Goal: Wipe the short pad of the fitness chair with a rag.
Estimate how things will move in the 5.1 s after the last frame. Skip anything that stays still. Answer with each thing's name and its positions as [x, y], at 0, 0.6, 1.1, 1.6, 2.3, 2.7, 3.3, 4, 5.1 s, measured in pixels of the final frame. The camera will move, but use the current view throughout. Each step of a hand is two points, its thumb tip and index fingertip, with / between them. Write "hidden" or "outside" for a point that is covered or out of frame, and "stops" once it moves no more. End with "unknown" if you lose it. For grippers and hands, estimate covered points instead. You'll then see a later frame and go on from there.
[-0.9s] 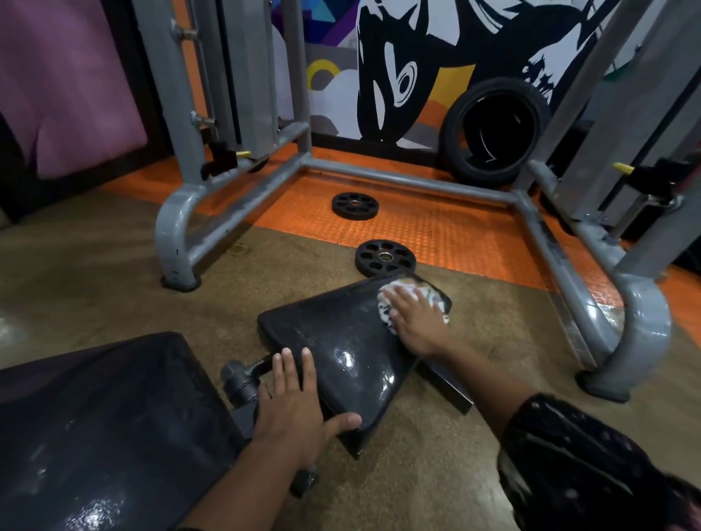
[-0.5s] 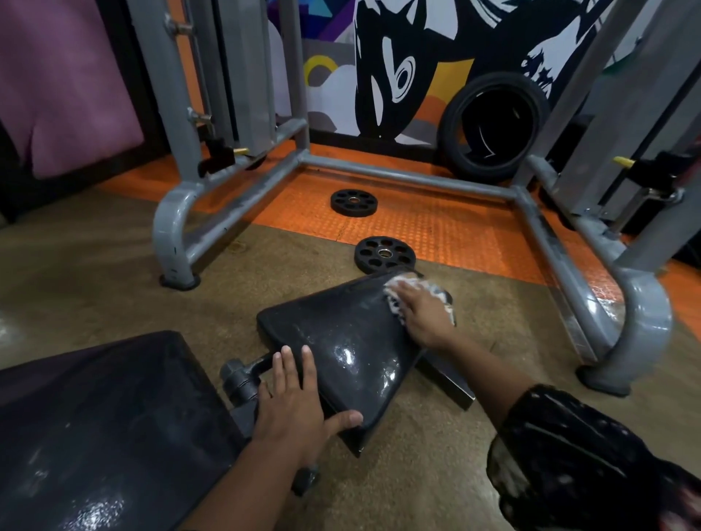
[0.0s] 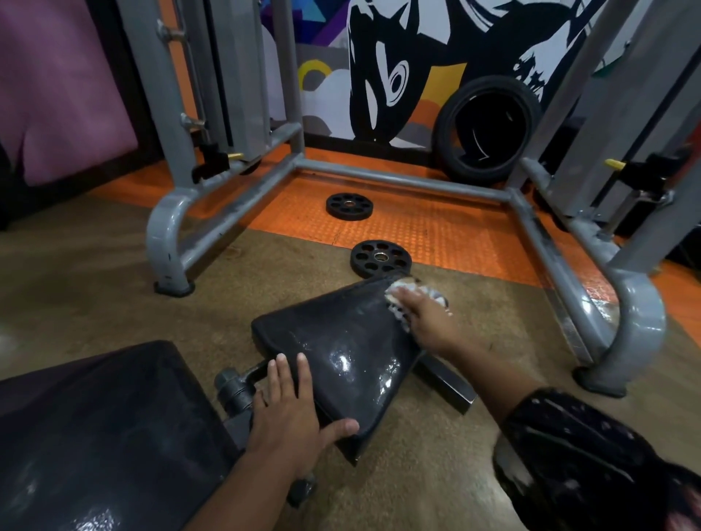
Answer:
white rag with black print: [414, 301] [398, 337] [407, 334] [430, 334] [414, 338] [415, 345] [478, 351] hidden outside
left hand: [361, 423]/[298, 352] [363, 421]/[301, 351] [362, 423]/[295, 354] [362, 415]/[298, 346] [365, 423]/[302, 348] [365, 423]/[302, 349] [404, 381]/[384, 359] unknown
right hand: [405, 307]/[389, 290] [394, 359]/[367, 344] [400, 351]/[381, 336] [440, 318]/[431, 319] [399, 356]/[387, 342] [407, 363]/[387, 351] [503, 331]/[480, 312] unknown

